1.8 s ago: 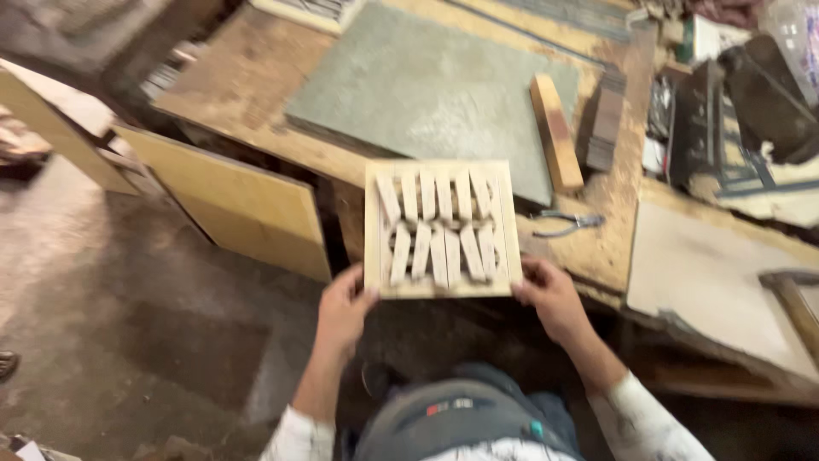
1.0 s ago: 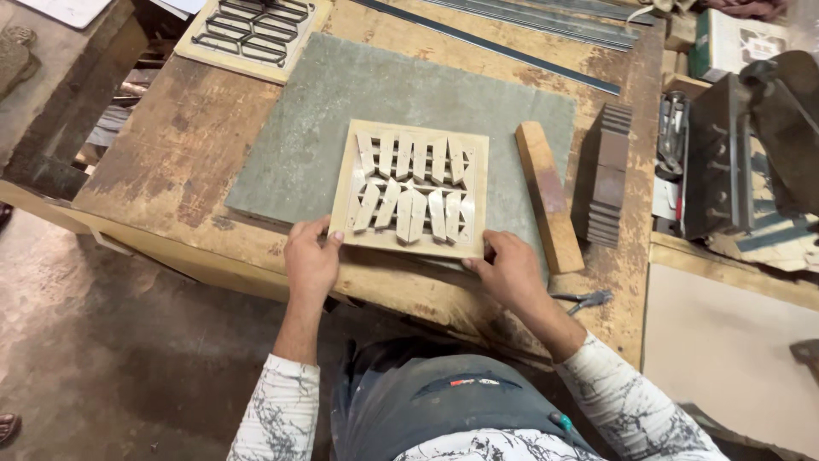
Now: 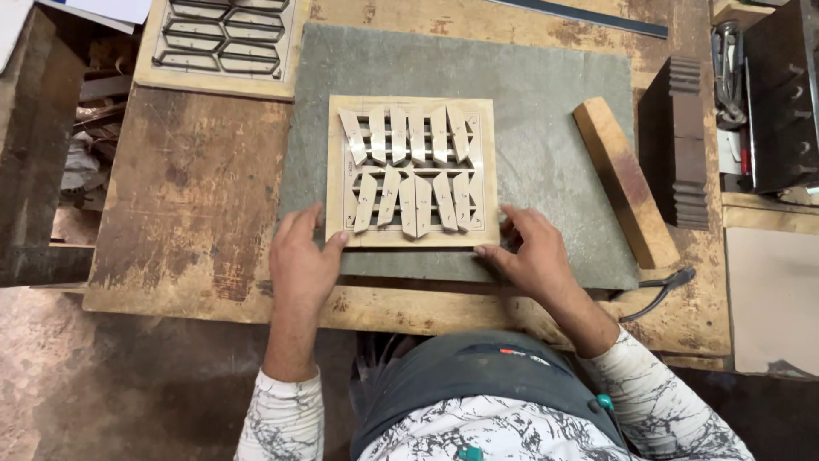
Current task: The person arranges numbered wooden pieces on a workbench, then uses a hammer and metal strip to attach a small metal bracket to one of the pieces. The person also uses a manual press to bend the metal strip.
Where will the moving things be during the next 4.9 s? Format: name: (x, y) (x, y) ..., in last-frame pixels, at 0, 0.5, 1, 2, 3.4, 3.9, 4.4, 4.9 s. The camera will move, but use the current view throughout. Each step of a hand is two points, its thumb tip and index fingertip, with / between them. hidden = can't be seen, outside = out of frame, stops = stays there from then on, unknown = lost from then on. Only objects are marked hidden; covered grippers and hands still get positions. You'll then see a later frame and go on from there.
wooden frame with empty cut-out slots: (412, 170) (409, 172) (412, 178) (413, 189) (356, 186) (370, 205) (350, 202) (379, 189)
long wooden block: (626, 183) (626, 183) (626, 183) (626, 183) (626, 183) (626, 183) (626, 183) (610, 189)
wooden piece numbered 2: (365, 202) (385, 194) (401, 212) (539, 230) (506, 180) (506, 180) (506, 260) (492, 258)
wooden piece numbered 3: (388, 197) (401, 190) (413, 208) (541, 231) (493, 214) (500, 240) (516, 241) (548, 228)
wooden piece numbered 5: (408, 206) (419, 200) (430, 207) (557, 225) (543, 230) stops
wooden piece numbered 6: (424, 206) (434, 200) (444, 208) (569, 225) (556, 224) stops
wooden piece numbered 8: (444, 201) (449, 198) (457, 191) (578, 210) (560, 217) stops
wooden piece numbered 9: (462, 200) (464, 186) (469, 183) (588, 201) (575, 213) stops
wooden piece numbered 10: (352, 136) (352, 136) (352, 136) (352, 136) (484, 173) (511, 193) stops
wooden piece numbered 1: (377, 133) (377, 133) (377, 133) (377, 133) (477, 158) (513, 179) stops
wooden piece numbered 12: (398, 133) (398, 133) (398, 133) (398, 133) (478, 147) (516, 169) stops
wooden piece numbered 11: (417, 133) (417, 133) (417, 133) (417, 133) (480, 133) (520, 156) stops
wooden piece numbered 7: (439, 133) (439, 133) (439, 133) (439, 133) (485, 122) (525, 145) stops
wooden piece numbered 4: (458, 132) (458, 132) (458, 132) (458, 132) (483, 109) (526, 135) stops
left hand: (342, 236)/(318, 207) (395, 224)/(386, 214) (399, 232)/(400, 234) (345, 169)/(343, 105) (487, 183)/(454, 141) (411, 276)/(399, 240) (371, 280)/(360, 252) (488, 286)/(493, 248)
right hand: (481, 251)/(504, 209) (414, 257)/(466, 185) (409, 255)/(471, 183) (534, 267)/(595, 196) (518, 134)/(497, 88) (517, 242)/(523, 234) (524, 255)/(529, 254) (613, 245)/(647, 220)

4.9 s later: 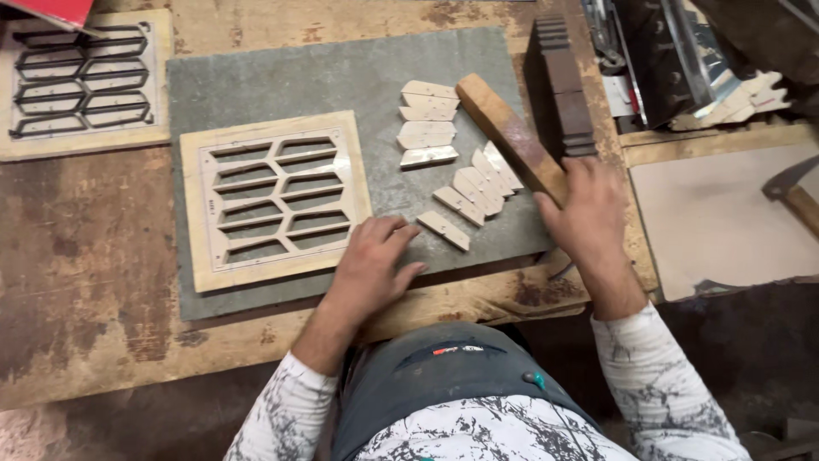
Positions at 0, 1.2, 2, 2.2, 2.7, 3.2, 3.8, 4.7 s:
long wooden block: (514, 143) (538, 134) stops
wooden piece numbered 2: (443, 230) (443, 230) (468, 249) (468, 258) (474, 277) (480, 272) (449, 263) (453, 262)
wooden piece numbered 3: (458, 205) (458, 205) (458, 205) (458, 205) (458, 205) (458, 205) (428, 213) (412, 219)
left hand: (420, 267)/(415, 230) (461, 224)/(432, 177) (461, 230)/(447, 194) (466, 240)/(450, 204) (474, 259)/(463, 229) (472, 258)/(463, 235) (440, 258)/(395, 227) (443, 262)/(414, 233)
right hand: (537, 194)/(564, 162) (535, 188)/(533, 161) (522, 203)/(518, 183) (525, 202)/(517, 172) (525, 212)/(504, 178) (502, 215)/(478, 160) (445, 210)/(434, 191) (422, 211)/(409, 208)

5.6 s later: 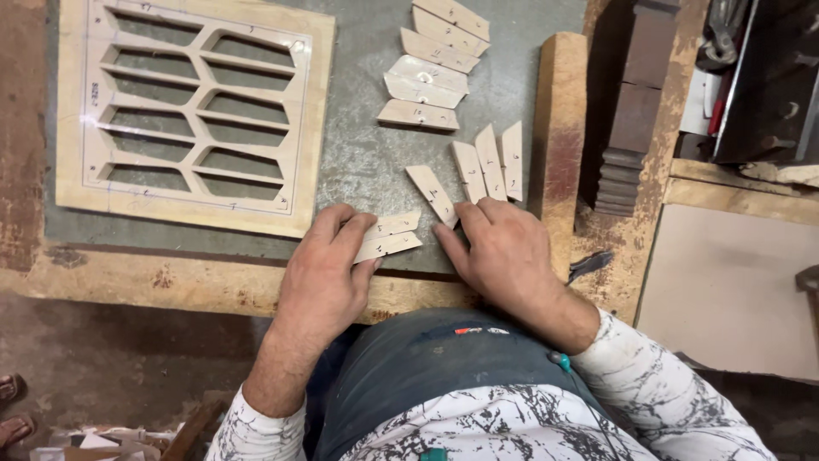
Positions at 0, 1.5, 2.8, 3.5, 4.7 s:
wooden piece numbered 2: (388, 246) (395, 252) (414, 270) stops
wooden piece numbered 3: (392, 224) (399, 230) (422, 249) stops
wooden piece numbered 5: (431, 195) (450, 184) (424, 206) (414, 198) (421, 205)
wooden piece numbered 6: (468, 172) (468, 172) (395, 177) (404, 167) (434, 186)
wooden piece numbered 8: (490, 161) (490, 161) (490, 161) (490, 161) (516, 185)
left hand: (374, 262)/(370, 216) (381, 267)/(378, 225) (405, 211)/(372, 153) (374, 185)/(383, 143) (403, 213)/(417, 171)
right hand: (439, 231)/(458, 210) (498, 232)/(468, 137) (416, 183)/(412, 147) (446, 215)/(438, 206) (498, 213)/(515, 217)

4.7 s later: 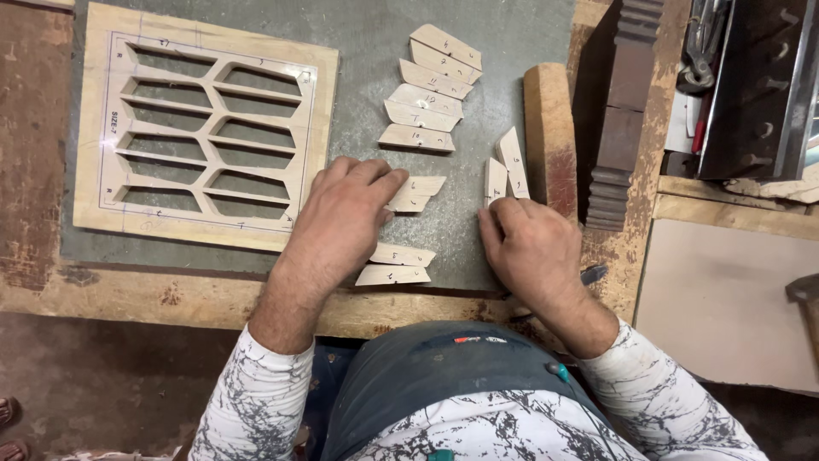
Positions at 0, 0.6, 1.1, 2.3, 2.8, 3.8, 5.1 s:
wooden piece numbered 5: (404, 204) (437, 198) stops
wooden piece numbered 6: (417, 186) (427, 194) (422, 188) (455, 180) stops
wooden piece numbered 8: (495, 183) (564, 156) stops
wooden piece numbered 9: (513, 161) (519, 163) (591, 132) stops
wooden piece numbered 1: (421, 118) (421, 118) (421, 118) (421, 118) (425, 91) (422, 280) (466, 245)
wooden piece numbered 7: (444, 63) (444, 63) (444, 63) (444, 63) (444, 63) (444, 63) (490, 37)
wooden piece numbered 4: (448, 45) (448, 45) (448, 45) (448, 45) (448, 45) (448, 45) (502, 11)
left hand: (388, 213)/(402, 172) (402, 197)/(388, 147) (397, 219)/(402, 172) (395, 146)/(382, 95) (387, 129)/(381, 63) (396, 289)/(383, 243) (455, 26)/(458, 6)
right hand: (481, 214)/(498, 218) (505, 168)/(513, 146) (522, 208)/(502, 132) (460, 157)/(466, 135) (464, 147)/(469, 118) (475, 313)/(468, 271) (513, 64)/(518, 24)

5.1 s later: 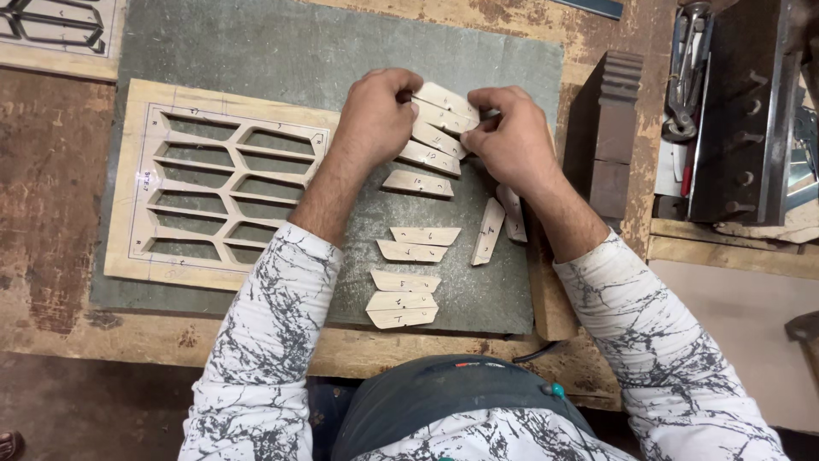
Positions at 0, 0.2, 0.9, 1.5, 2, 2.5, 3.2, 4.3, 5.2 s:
wooden piece numbered 10: (417, 183) (417, 183) (417, 183) (417, 183) (417, 183) (417, 183) (417, 183) (417, 183) (407, 225)
wooden piece numbered 12: (429, 158) (429, 158) (429, 158) (429, 158) (429, 158) (429, 158) (429, 158) (429, 158) (409, 205)
wooden piece numbered 11: (438, 140) (438, 140) (438, 140) (438, 140) (438, 140) (438, 140) (438, 140) (438, 140) (412, 188)
wooden piece numbered 7: (443, 118) (443, 122) (423, 187) (421, 210) (419, 229) (421, 235) (427, 240) stops
wooden piece numbered 4: (447, 100) (449, 105) (467, 188) (509, 169) (508, 220) (468, 251) (426, 284) stops
left hand: (413, 105)/(416, 86) (419, 110)/(420, 84) (409, 208)/(398, 186) (444, 180)/(471, 152) (408, 192)/(398, 186) (406, 223)/(402, 221) (407, 300)/(398, 269) (404, 349)/(397, 274) (425, 361)/(412, 270)
right hand: (469, 137)/(474, 101) (469, 145)/(473, 103) (496, 194)/(499, 184) (537, 180)/(545, 169) (541, 233)/(545, 222) (502, 258)/(499, 248) (462, 282)/(451, 277) (467, 275)/(470, 266) (427, 209)/(434, 168)

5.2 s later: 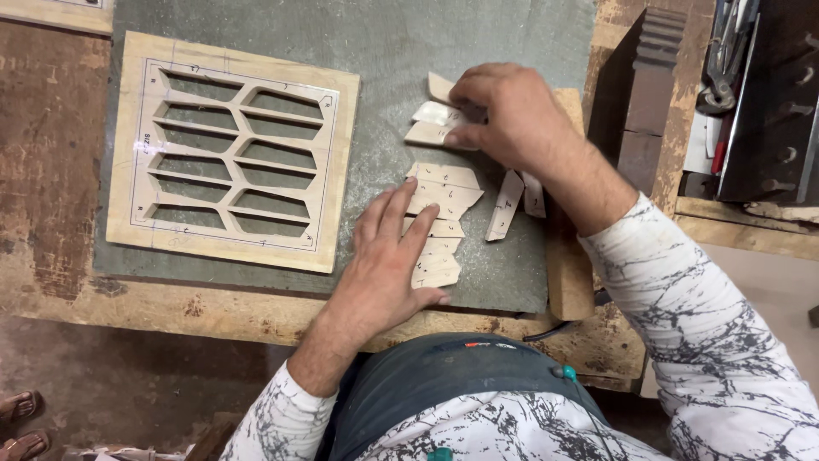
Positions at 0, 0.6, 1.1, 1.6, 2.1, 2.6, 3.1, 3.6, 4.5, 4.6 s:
wooden piece numbered 8: (504, 206) (504, 206) (504, 206) (504, 206) (504, 206) (490, 216) (489, 211) (441, 164) stops
wooden piece numbered 9: (534, 196) (534, 196) (534, 196) (534, 196) (534, 196) (534, 196) (534, 196) (534, 196) (445, 146) (433, 157)
wooden piece numbered 10: (436, 136) (473, 99) stops
wooden piece numbered 12: (439, 115) (484, 81) stops
wooden piece numbered 11: (445, 88) (499, 61) stops
left hand: (444, 301)/(433, 206) (447, 291)/(436, 199) (457, 296)/(440, 180) (460, 302)/(442, 182) (460, 263)/(427, 159) (460, 265)/(437, 172) (458, 265)/(431, 165) (463, 255)/(427, 152) (459, 251)/(422, 150) (460, 249)/(420, 148)
right hand: (450, 142)/(459, 98) (492, 227)/(496, 155) (483, 264)/(489, 174) (498, 266)/(508, 162) (510, 231)/(522, 157) (517, 201)/(509, 196) (504, 205)/(497, 186) (487, 156)/(482, 124) (438, 144)/(476, 135) (441, 156)/(451, 135)

